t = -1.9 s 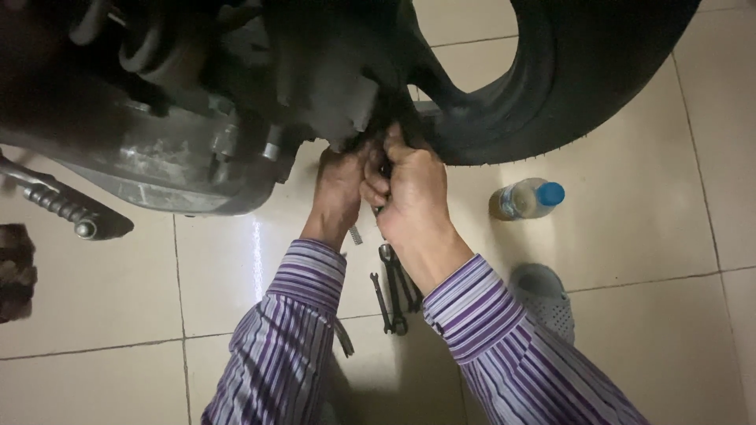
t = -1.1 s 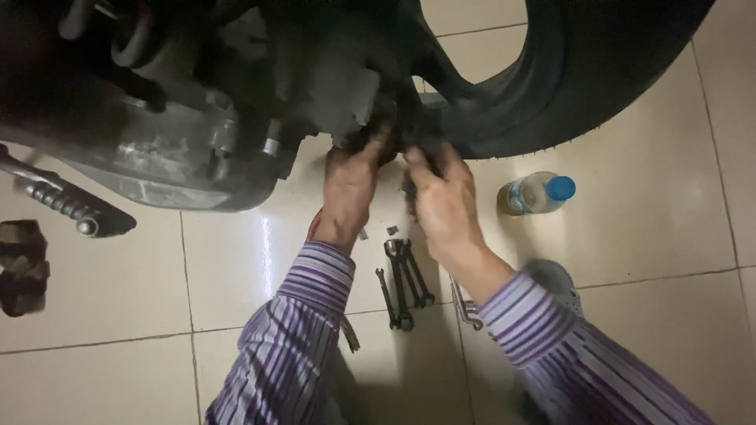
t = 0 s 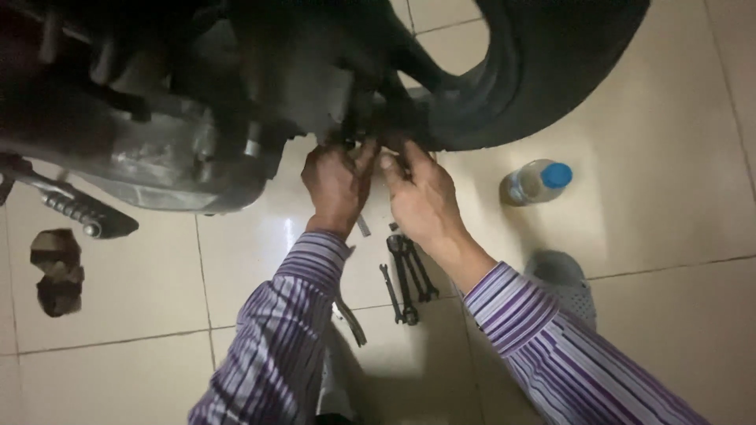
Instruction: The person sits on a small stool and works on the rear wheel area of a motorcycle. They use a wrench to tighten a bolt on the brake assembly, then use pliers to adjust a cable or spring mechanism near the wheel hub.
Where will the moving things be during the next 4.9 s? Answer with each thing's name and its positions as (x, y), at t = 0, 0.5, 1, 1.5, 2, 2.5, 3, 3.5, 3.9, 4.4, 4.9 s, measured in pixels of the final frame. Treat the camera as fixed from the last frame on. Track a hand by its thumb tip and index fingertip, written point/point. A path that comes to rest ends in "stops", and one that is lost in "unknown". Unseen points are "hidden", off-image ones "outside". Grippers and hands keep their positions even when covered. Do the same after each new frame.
motorcycle rear wheel with black tire: (517, 71) (517, 71) (517, 71) (517, 71) (517, 71) (517, 71) (517, 71) (517, 71) (517, 71) (517, 71) (509, 48)
dark metal brake lever arm: (361, 123) (365, 122) (344, 122) (350, 121) (380, 120) (364, 122) (375, 123) (361, 120) (353, 121) stops
left hand: (379, 138)/(358, 159) (382, 141)/(366, 171) (365, 142)/(348, 165) (388, 128)/(372, 122) (303, 135)/(369, 122) (306, 132)/(349, 116) (343, 138)/(378, 141) (355, 135)/(377, 142) (346, 130)/(364, 134) (349, 140)/(358, 134) (350, 132)/(357, 124)
right hand: (381, 148)/(384, 137) (424, 156)/(426, 149) (431, 166)/(437, 159) (423, 182)/(429, 176) (358, 139)/(402, 101) (333, 132)/(358, 83) (398, 151)/(415, 133) (409, 152)/(428, 143) (418, 156)/(433, 152) (431, 112)/(543, 55) (471, 68)/outside

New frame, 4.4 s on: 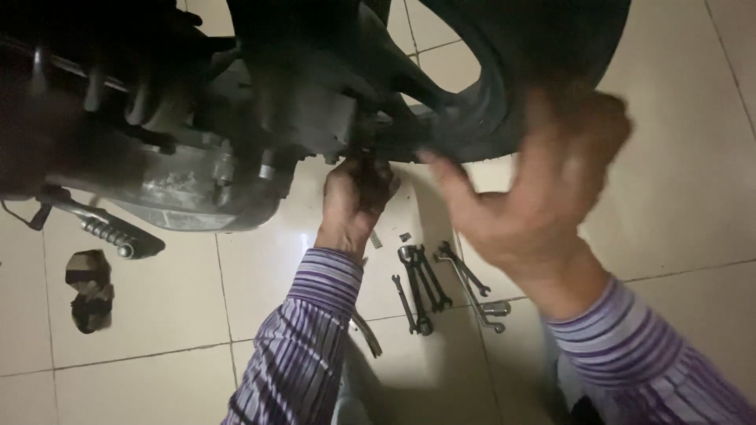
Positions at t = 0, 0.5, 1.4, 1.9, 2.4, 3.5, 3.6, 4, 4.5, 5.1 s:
left hand: (360, 157)/(369, 151) (361, 151)/(367, 143) (357, 158)/(361, 153) (356, 158)/(366, 152) (361, 156)/(367, 151) (321, 165)/(368, 149) stops
right hand: (435, 132)/(537, 77) (473, 87)/outside (495, 123)/outside (501, 145)/(588, 25) (529, 96)/(644, 2) (509, 84)/outside (508, 85)/outside (513, 124)/(600, 2) (512, 91)/outside (573, 71)/(616, 9)

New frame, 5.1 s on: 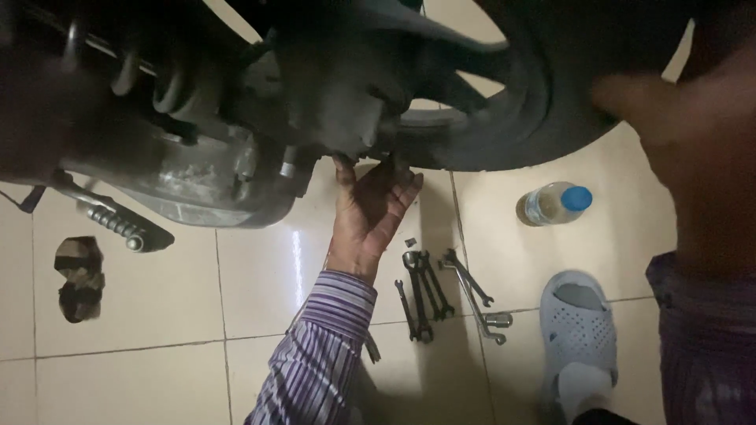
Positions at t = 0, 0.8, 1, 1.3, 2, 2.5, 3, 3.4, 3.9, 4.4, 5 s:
motorcycle rear wheel with black tire: (537, 77) (540, 79) (539, 82) (542, 80) (545, 86) (541, 82) (541, 80) (543, 86) (540, 89) (544, 90) (540, 96)
left hand: (341, 158)/(393, 144) (331, 157)/(374, 125) (333, 161)/(403, 149) (339, 157)/(405, 152) (346, 159)/(395, 147) (346, 158)/(389, 150) (343, 156)/(370, 148) (346, 158)/(371, 144) (345, 161)/(375, 146) (343, 163)/(380, 148) (345, 161)/(396, 147)
right hand: (607, 81)/(660, 22) (525, 150)/(583, 82) (527, 146)/(620, 55) (532, 107)/outside (538, 158)/(609, 59) (526, 143)/(607, 43) (542, 136)/(630, 19) (552, 115)/outside (544, 156)/(626, 40) (543, 119)/(644, 2) (550, 126)/(625, 24)

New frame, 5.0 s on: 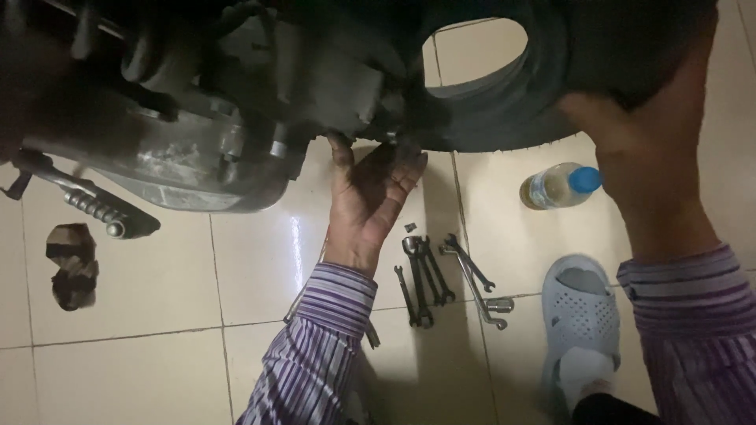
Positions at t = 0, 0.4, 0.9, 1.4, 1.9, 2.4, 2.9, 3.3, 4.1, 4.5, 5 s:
motorcycle rear wheel with black tire: (549, 65) (544, 71) (542, 69) (534, 92) stops
left hand: (337, 142)/(392, 128) (338, 140)/(390, 127) (319, 145)/(382, 123) (382, 137)/(391, 124) (382, 140)/(388, 128) (389, 132)/(402, 133) (390, 134)/(404, 135) (385, 125)/(408, 126) (393, 146)/(395, 141) (398, 145)/(399, 135) (397, 141)/(392, 138)
right hand: (559, 99)/outside (546, 124)/(652, 3) (526, 120)/(629, 34) (498, 167)/(532, 151) (430, 174)/(441, 155) (401, 130)/(410, 120) (398, 135)/(415, 117) (394, 149)/(401, 123) (398, 145)/(399, 120) (408, 134)/(414, 112) (402, 130)/(404, 122)

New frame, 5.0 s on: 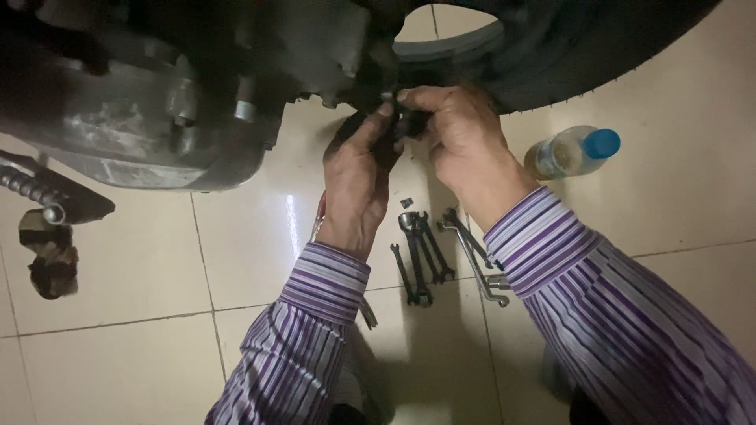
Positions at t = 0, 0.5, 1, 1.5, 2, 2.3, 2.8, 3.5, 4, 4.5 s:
left hand: (391, 108)/(387, 106) (391, 111)/(394, 96) (397, 114)/(397, 93) (398, 119)/(395, 99) (358, 93)/(370, 76) (358, 66)/(375, 55) (352, 64)/(371, 49) (358, 70)/(373, 63) (372, 67)/(381, 64) (376, 70)/(381, 68)
right hand: (397, 95)/(400, 86) (414, 114)/(428, 87) (454, 213)/(454, 206) (445, 221)/(447, 208) (449, 224)/(449, 206) (459, 235)/(453, 217) (462, 246)/(458, 241) (471, 253)/(457, 234) (473, 253)/(458, 236) (471, 255)/(455, 230)

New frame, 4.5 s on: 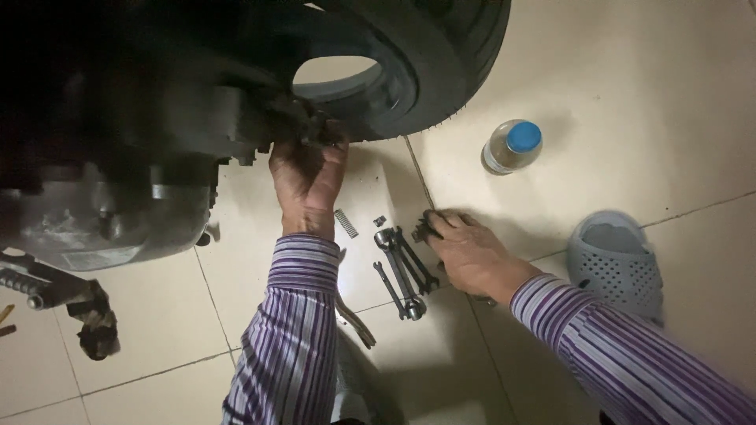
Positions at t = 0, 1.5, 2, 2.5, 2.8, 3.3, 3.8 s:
dark metal brake lever arm: (308, 125) (310, 126) (305, 122) (305, 121) (296, 119) (298, 122) (285, 122)
left hand: (290, 113)/(294, 111) (287, 118)/(296, 109) (311, 148)/(313, 131) (302, 144)/(310, 123) (289, 125)/(301, 111) (296, 120)/(298, 111) (291, 156)/(300, 152)
right hand: (445, 258)/(429, 236) (448, 260)/(425, 236) (444, 266)/(427, 232) (444, 263)/(424, 233) (449, 264)/(426, 236) (323, 157)/(337, 148) (279, 122)/(290, 93)

